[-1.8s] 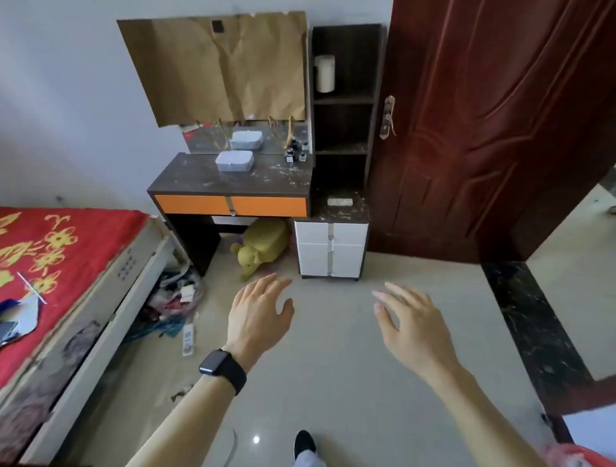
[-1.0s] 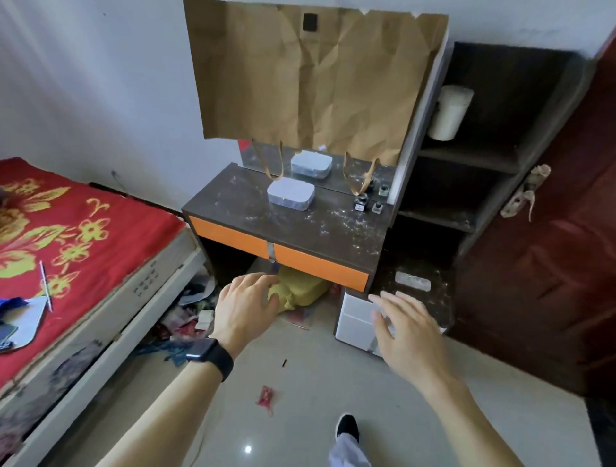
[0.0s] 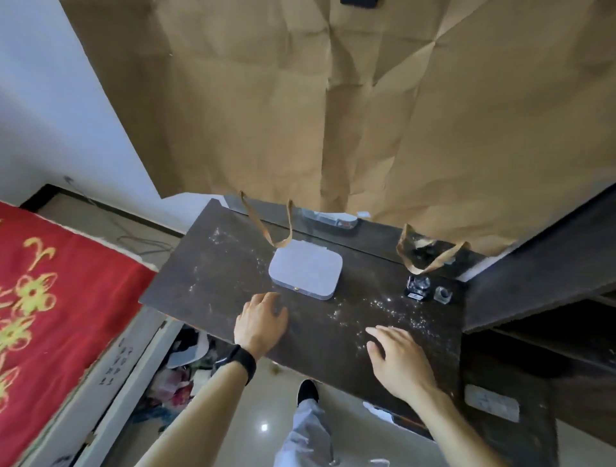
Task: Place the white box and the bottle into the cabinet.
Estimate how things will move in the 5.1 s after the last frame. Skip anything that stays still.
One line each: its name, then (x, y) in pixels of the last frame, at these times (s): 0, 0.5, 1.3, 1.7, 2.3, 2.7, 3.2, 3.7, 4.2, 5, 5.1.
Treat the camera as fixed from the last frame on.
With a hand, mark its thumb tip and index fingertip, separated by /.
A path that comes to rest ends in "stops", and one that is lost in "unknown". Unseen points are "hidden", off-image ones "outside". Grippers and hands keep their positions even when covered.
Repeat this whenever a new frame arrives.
white rounded box: (305, 269) (308, 267) (391, 303) (555, 412) (583, 349) (558, 314) (567, 317) stops
small flat clear case: (492, 403) (492, 403) (492, 403) (492, 403) (492, 403) (492, 403) (492, 403) (492, 403) (481, 399) (561, 318) (547, 310)
left hand: (284, 308)/(279, 295) (287, 262)/(279, 265) (357, 311)/(357, 285) (495, 389)/(485, 365) (565, 351)/(570, 290) (553, 353)/(549, 287) (548, 350)/(548, 286) (482, 415)/(467, 371) (467, 432)/(446, 390) (547, 353)/(543, 294) (547, 357)/(549, 295)
right hand: (371, 342)/(368, 327) (328, 300)/(341, 282) (408, 321)/(428, 311) (588, 450)/(589, 437) (614, 372)/outside (590, 325)/(579, 334) (588, 330)/(588, 335) (535, 426)/(553, 411) (497, 417)/(496, 391) (572, 347)/(583, 318) (560, 331)/(566, 301)

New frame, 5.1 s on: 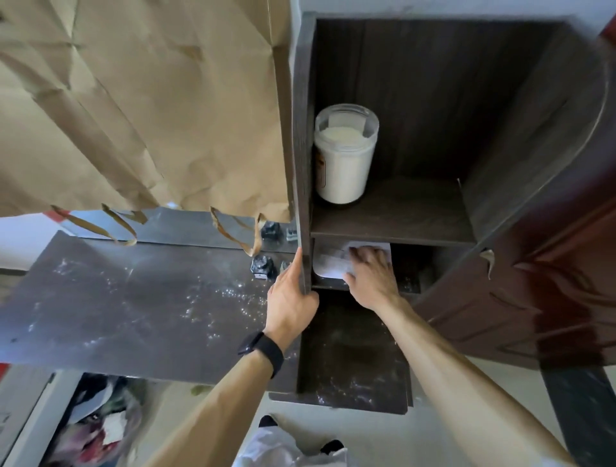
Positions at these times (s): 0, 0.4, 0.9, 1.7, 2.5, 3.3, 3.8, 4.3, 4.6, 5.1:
larger dark glass bottle: (263, 268) (263, 268) (263, 268) (250, 283) (389, 316) (411, 267) stops
small square glass bottle: (285, 267) (285, 267) (285, 267) (277, 289) (420, 364) (451, 353) (416, 286) (412, 285) (410, 280) (409, 278)
left hand: (310, 295)/(306, 243) (313, 294)/(306, 245) (255, 306)/(239, 288) (257, 289)/(248, 276) (402, 328)/(379, 305) (406, 277)/(396, 250) (373, 318)/(380, 273) (371, 319)/(377, 274) stops
right hand: (346, 272)/(352, 246) (335, 277)/(343, 243) (275, 326)/(284, 303) (275, 288)/(282, 287) (422, 363)/(421, 361) (449, 352)/(451, 351) (408, 286)/(418, 290) (404, 289)/(420, 285) (400, 285)/(416, 286) (396, 285)/(415, 282)

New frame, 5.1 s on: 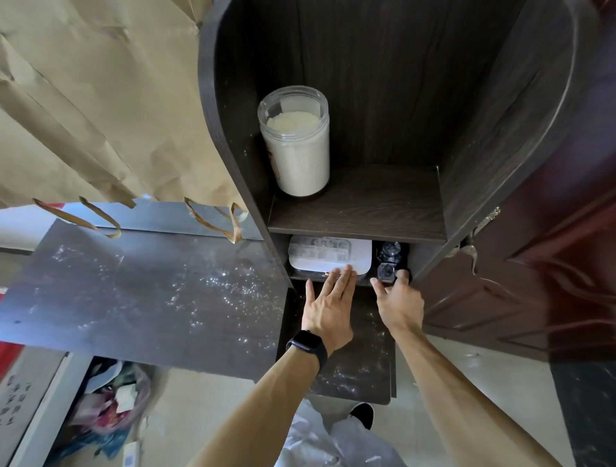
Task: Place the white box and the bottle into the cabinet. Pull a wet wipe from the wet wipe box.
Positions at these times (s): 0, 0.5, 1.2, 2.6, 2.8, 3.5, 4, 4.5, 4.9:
left hand: (339, 315)/(350, 268) (358, 322)/(365, 286) outside unknown
right hand: (375, 279)/(397, 276) (432, 375)/(436, 358) outside unknown

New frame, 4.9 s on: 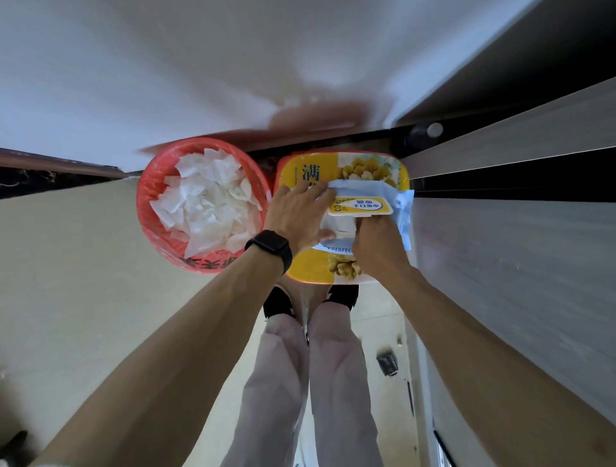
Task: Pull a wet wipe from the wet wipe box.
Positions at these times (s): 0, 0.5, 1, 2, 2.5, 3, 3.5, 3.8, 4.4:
blue wet wipe pack with flip lid: (356, 218) (355, 217) (356, 219) (356, 219) (361, 215) (365, 220) (350, 217) (345, 212) (345, 212)
white wet wipe: hidden hidden hidden (378, 240) (411, 245) (499, 260) (457, 265) (473, 279) hidden
left hand: (334, 231)/(332, 185) (339, 232)/(330, 190) (336, 206)/(341, 191) (333, 239)/(341, 194) (328, 242)/(340, 188) (346, 225)/(353, 193) (334, 258)/(358, 224) (342, 270)/(359, 238) unknown
right hand: (361, 225)/(359, 223) (360, 229)/(360, 223) (361, 223)/(360, 221) (400, 258)/(395, 258) (474, 268)/(463, 275) (539, 264)/(534, 273) (501, 272)/(494, 276) (522, 285)/(508, 285) unknown

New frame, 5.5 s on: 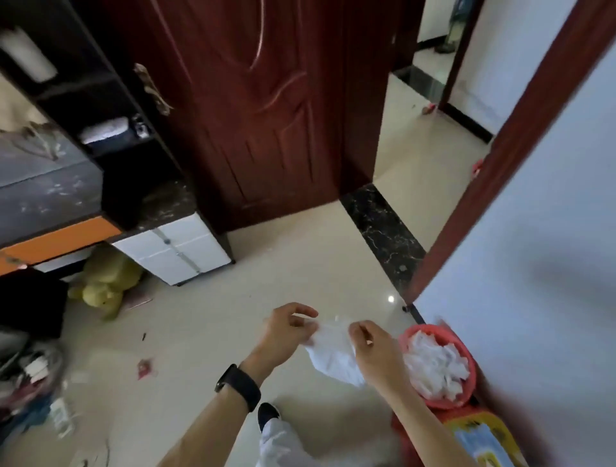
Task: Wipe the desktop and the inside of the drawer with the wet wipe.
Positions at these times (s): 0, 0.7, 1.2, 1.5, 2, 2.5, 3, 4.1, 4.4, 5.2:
white wet wipe: (334, 350) (56, 267) outside outside outside outside outside outside outside outside
left hand: (315, 328)/(316, 321) (30, 268)/(28, 262) outside outside outside outside outside outside outside outside
right hand: (351, 327)/(348, 341) (77, 234)/(86, 222) outside outside outside outside outside outside outside outside

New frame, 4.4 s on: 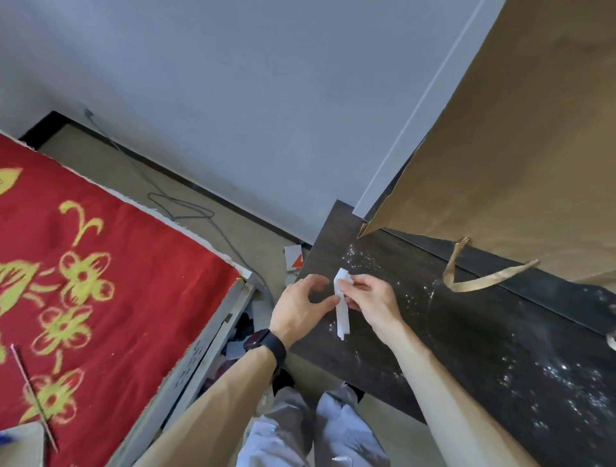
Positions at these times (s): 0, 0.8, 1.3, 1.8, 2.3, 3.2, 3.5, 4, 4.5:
white wet wipe: (343, 302) (325, 318) (325, 288) (389, 261) (357, 236) (412, 316) (357, 304) (432, 367) (297, 324)
left hand: (339, 294)/(329, 286) (318, 302)/(317, 303) (291, 312)/(284, 285) (305, 303)/(303, 275) (309, 301)/(305, 273) (306, 310)/(302, 280) (296, 331)/(294, 298) (291, 340)/(288, 307) (259, 352)/(280, 310)
right hand: (340, 283)/(344, 284) (349, 296)/(346, 301) (309, 312)/(324, 289) (374, 276)/(391, 258) (343, 250)/(357, 229) (394, 329)/(414, 310) (337, 319)/(358, 297) (410, 379)/(434, 365) (290, 354)/(296, 320)

